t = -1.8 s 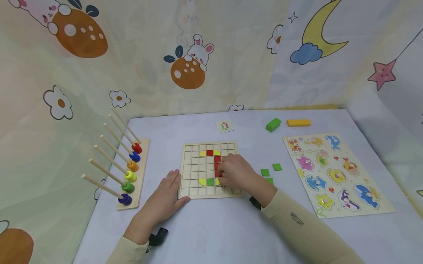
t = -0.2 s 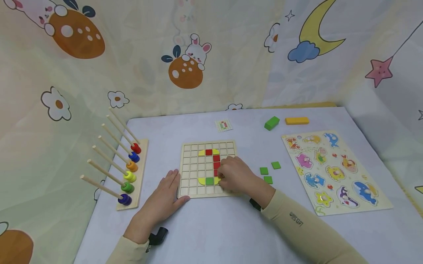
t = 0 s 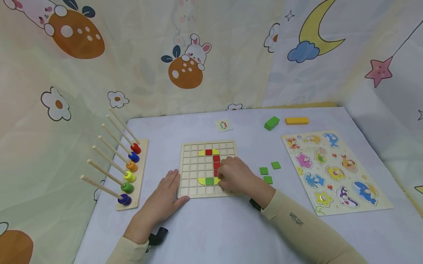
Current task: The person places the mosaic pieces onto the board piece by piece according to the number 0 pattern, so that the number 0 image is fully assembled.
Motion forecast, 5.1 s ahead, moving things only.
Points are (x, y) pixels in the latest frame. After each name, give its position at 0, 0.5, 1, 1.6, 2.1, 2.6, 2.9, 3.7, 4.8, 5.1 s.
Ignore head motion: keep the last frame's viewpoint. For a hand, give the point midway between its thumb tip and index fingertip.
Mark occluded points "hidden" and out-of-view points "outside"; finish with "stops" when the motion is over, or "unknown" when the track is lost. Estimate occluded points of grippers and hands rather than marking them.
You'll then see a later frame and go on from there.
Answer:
green square mosaic tile: (276, 166) (276, 166) (276, 166) (276, 166) (276, 166) (275, 166) (275, 166) (260, 163) (216, 157) (209, 158)
right hand: (222, 182) (231, 175) (250, 166) (272, 164) (278, 168) (278, 168) (279, 169) (263, 164) (219, 160) (213, 160)

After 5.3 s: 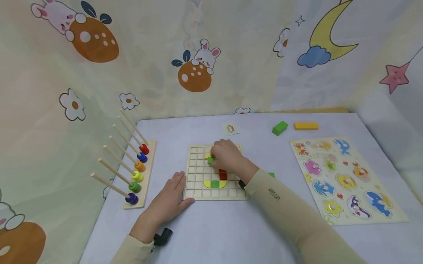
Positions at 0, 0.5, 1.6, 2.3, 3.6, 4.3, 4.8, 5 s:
right hand: (215, 164) (214, 164) (209, 159) (230, 153) (273, 173) stops

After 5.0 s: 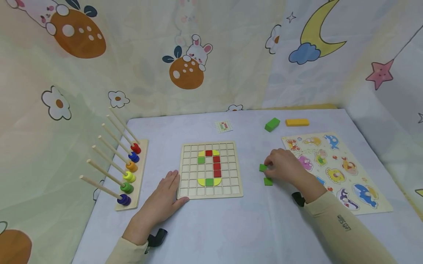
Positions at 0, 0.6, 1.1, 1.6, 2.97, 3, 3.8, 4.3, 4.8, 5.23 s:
green square mosaic tile: (263, 168) (251, 166) (239, 163) (221, 164) (201, 167) stops
right hand: (267, 171) (256, 167) (243, 165) (225, 166) (205, 169) (205, 169) (220, 164) (237, 161) (254, 168) (263, 178)

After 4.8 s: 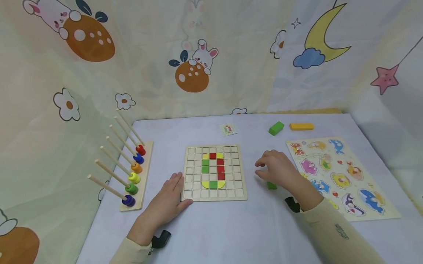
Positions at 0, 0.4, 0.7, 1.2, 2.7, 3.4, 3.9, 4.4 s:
green square mosaic tile: (272, 186) (272, 186) (272, 186) (272, 184) (241, 174) (206, 177) stops
right hand: (258, 171) (267, 181) (271, 184) (275, 188) (244, 177) (210, 179) stops

